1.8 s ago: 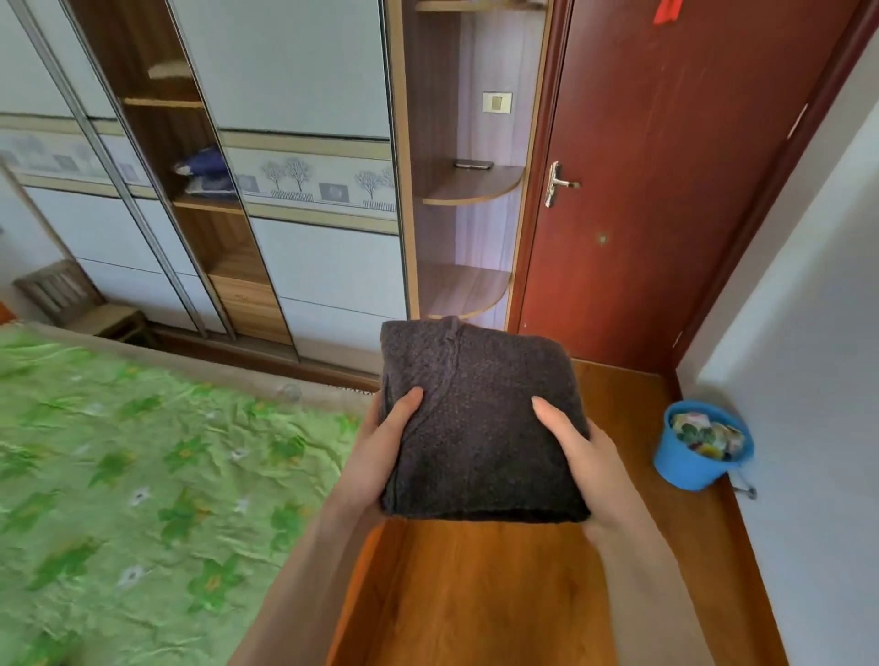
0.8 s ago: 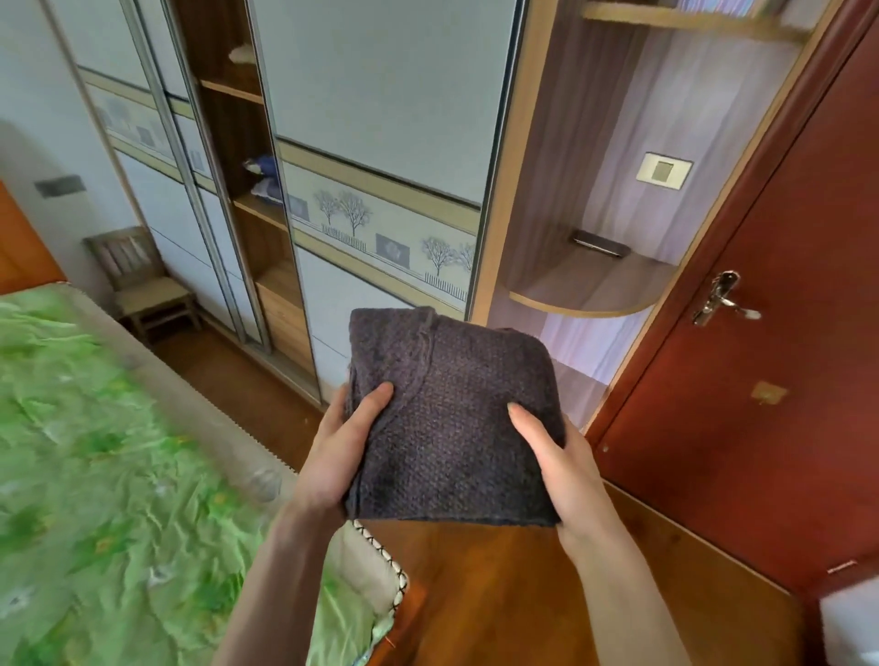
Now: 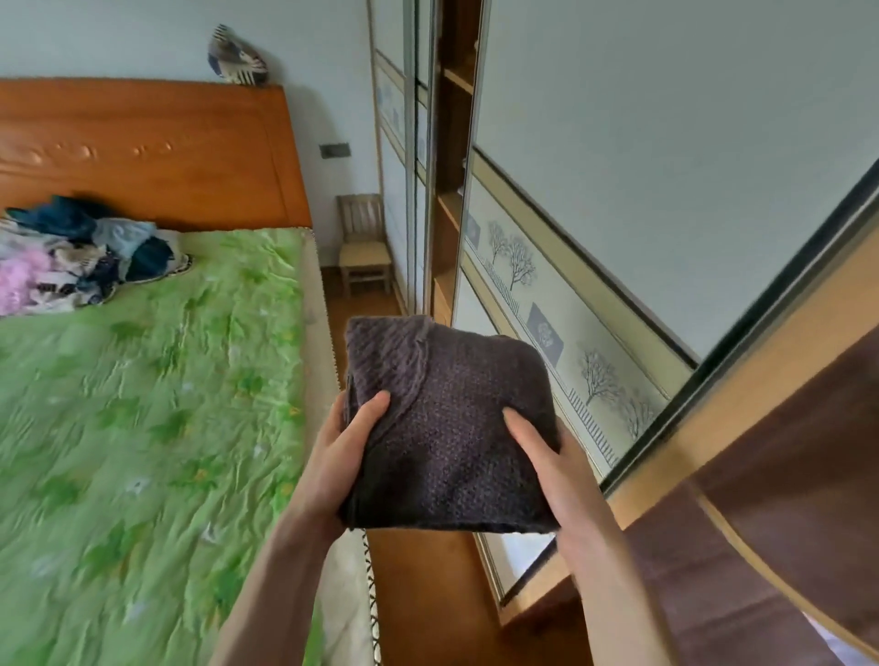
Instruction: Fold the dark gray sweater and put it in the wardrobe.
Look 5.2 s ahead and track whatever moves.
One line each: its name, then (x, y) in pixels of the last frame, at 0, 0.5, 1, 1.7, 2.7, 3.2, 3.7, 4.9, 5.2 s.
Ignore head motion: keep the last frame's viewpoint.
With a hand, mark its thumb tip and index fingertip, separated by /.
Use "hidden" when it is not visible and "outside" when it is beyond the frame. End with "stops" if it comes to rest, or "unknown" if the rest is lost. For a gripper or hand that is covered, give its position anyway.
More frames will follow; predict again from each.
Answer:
dark gray knit sweater: (450, 428) (409, 363) (372, 258) (369, 209) (406, 117) (410, 91) (438, 18) (515, 17) (523, 35)
left hand: (389, 400)/(387, 384) (352, 338)/(338, 332) (323, 224)/(316, 224) (334, 180)/(327, 186) (386, 91)/(386, 93) (391, 61)/(401, 68) (430, 1)/(432, 8) outside (530, 2)/outside
right hand: (505, 414)/(515, 403) (457, 324)/(453, 329) (398, 220)/(405, 232) (387, 169)/(395, 187) (417, 86)/(428, 95) (416, 54)/(435, 86) outside outside outside

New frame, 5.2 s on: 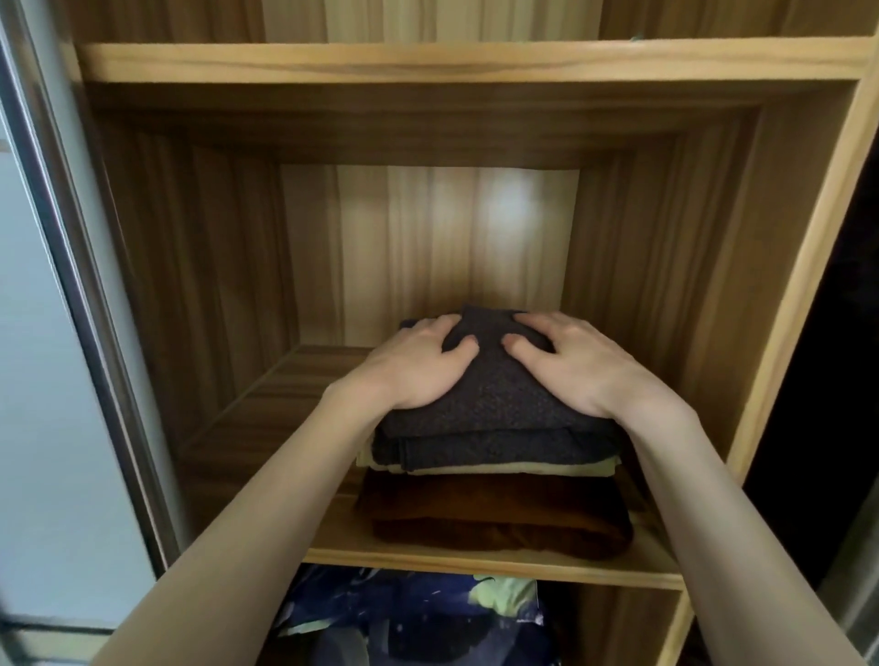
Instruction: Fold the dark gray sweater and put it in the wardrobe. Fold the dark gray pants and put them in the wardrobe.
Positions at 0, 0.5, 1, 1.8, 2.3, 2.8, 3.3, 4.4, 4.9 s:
dark gray knit sweater: (492, 389) (487, 394) (422, 389) hidden hidden hidden hidden hidden hidden
left hand: (479, 333)/(460, 311) (471, 331)/(458, 302) (605, 635)/(642, 528) unknown
right hand: (503, 333)/(511, 310) (507, 334)/(519, 295) outside unknown

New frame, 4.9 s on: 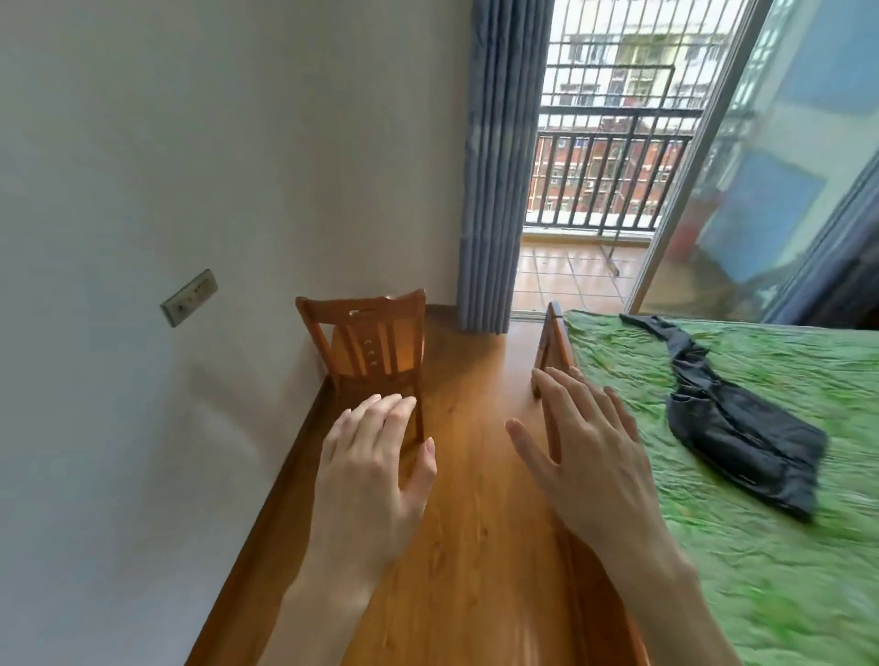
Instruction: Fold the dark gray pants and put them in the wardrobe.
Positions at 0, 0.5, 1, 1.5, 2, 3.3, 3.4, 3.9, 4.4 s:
left hand: (432, 438)/(414, 405) (499, 290)/(489, 273) (507, 207)/(499, 200) (508, 152)/(505, 150) (550, 149)/(551, 146) (710, 147)/(720, 146) (715, 152)/(727, 151) (742, 180)/(757, 185) (802, 213)/(819, 220)
right hand: (513, 420)/(538, 373) (553, 283)/(576, 267) (540, 205)/(558, 197) (534, 160)/(551, 156) (570, 154)/(587, 155) (715, 157)/(732, 165) (719, 161)/(734, 169) (717, 184)/(724, 194) (774, 213)/(778, 229)

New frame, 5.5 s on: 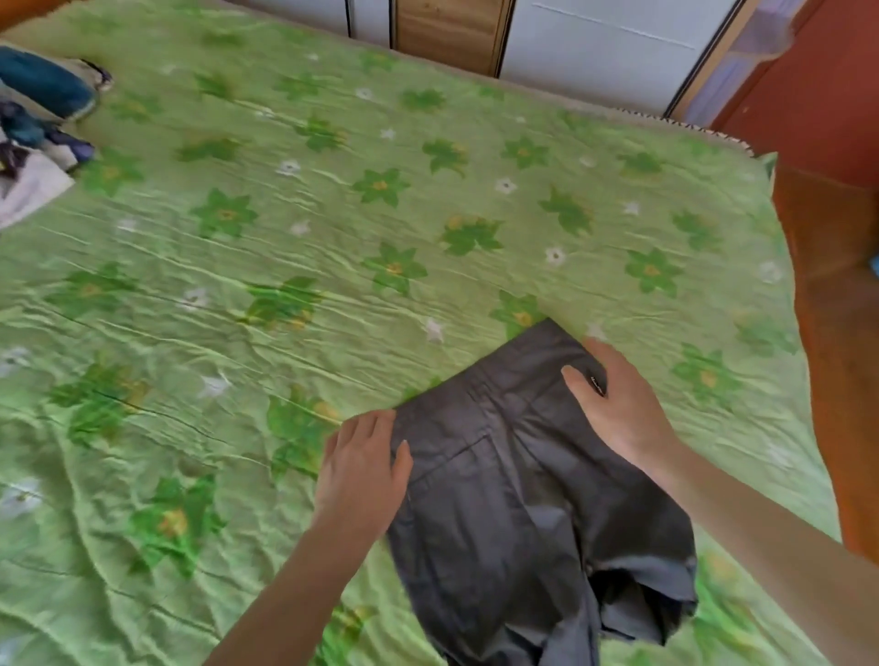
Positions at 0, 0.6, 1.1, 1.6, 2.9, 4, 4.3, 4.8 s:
dark gray pants: (536, 529) (546, 510) (523, 562) hidden hidden hidden hidden hidden
left hand: (404, 444)/(390, 412) (402, 442)/(393, 434) (386, 461)/(377, 466) unknown
right hand: (566, 370)/(581, 339) (532, 360)/(564, 337) (629, 400)/(624, 393) unknown

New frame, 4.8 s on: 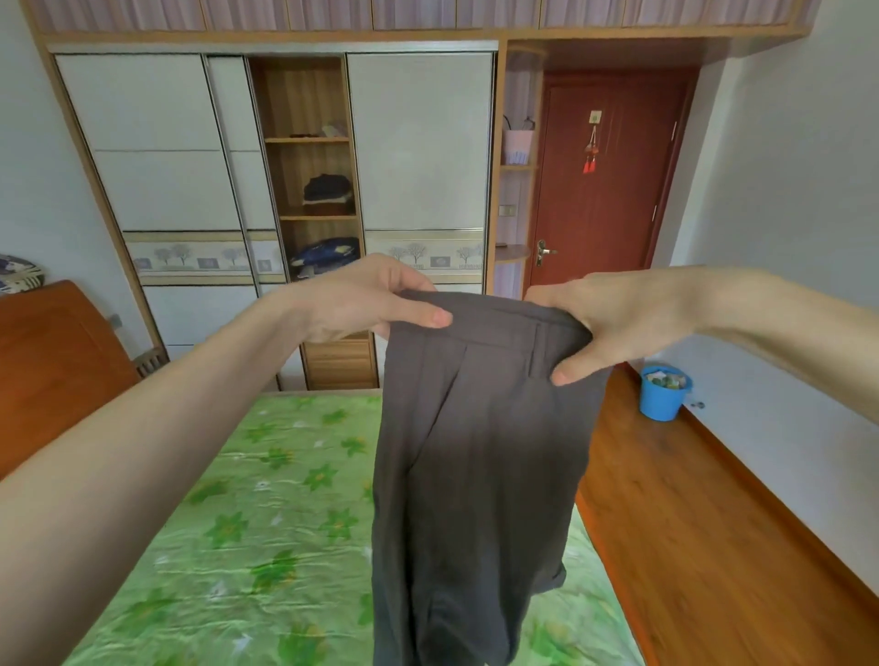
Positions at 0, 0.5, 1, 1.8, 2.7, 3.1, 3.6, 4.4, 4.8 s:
dark gray pants: (481, 501) (466, 528) (430, 387) (491, 520) outside outside outside outside outside
left hand: (443, 321)/(449, 321) (392, 354)/(412, 360) (399, 209)/(397, 196) (414, 560)/(440, 540) outside outside outside outside outside
right hand: (541, 375)/(524, 344) (532, 362)/(497, 369) (474, 209)/(482, 191) (514, 582)/(505, 552) outside outside outside outside outside

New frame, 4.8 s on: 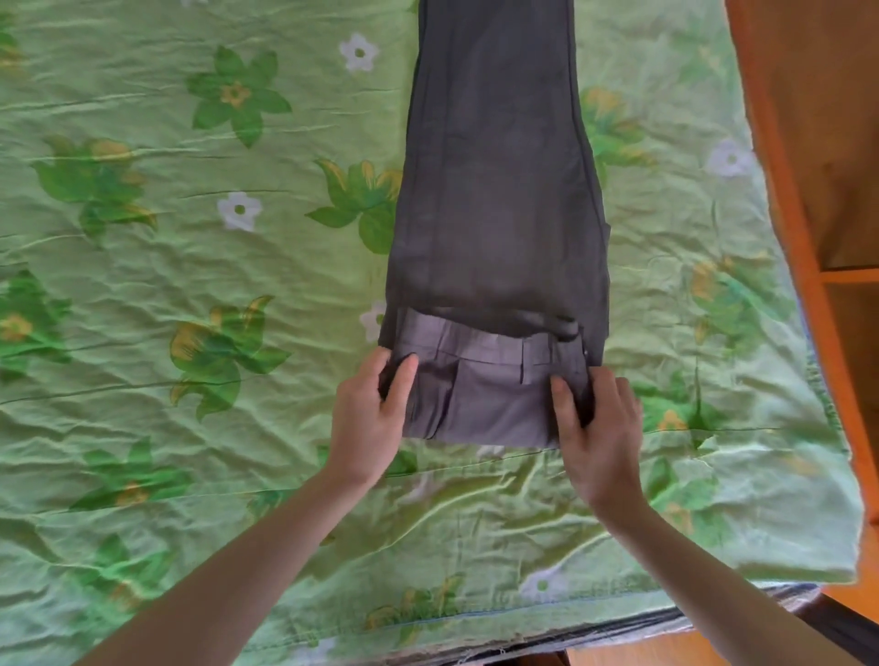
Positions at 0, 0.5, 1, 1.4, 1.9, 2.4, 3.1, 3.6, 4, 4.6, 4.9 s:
dark gray pants: (497, 247) (497, 233) (497, 233) (500, 268) (504, 249) (497, 219) (503, 181) (503, 181) (501, 198) (516, 256) (512, 254)
left hand: (410, 359)/(401, 387) (467, 417)/(461, 348) (415, 403)/(448, 343) (429, 438)/(482, 377) (429, 343)/(425, 306) (407, 289)/(402, 308) (471, 324)/(463, 261) (436, 354)/(450, 286) (434, 364)/(451, 295) (433, 384)/(424, 370) (424, 312)/(424, 325)
right hand: (559, 382)/(570, 395) (505, 411)/(527, 339) (552, 430)/(541, 364) (596, 478)/(569, 434) (601, 360)/(598, 349) (595, 271)/(591, 280) (528, 324)/(551, 267) (539, 384)/(543, 297) (559, 391)/(542, 321) (617, 409)/(643, 371) (631, 299)/(623, 313)

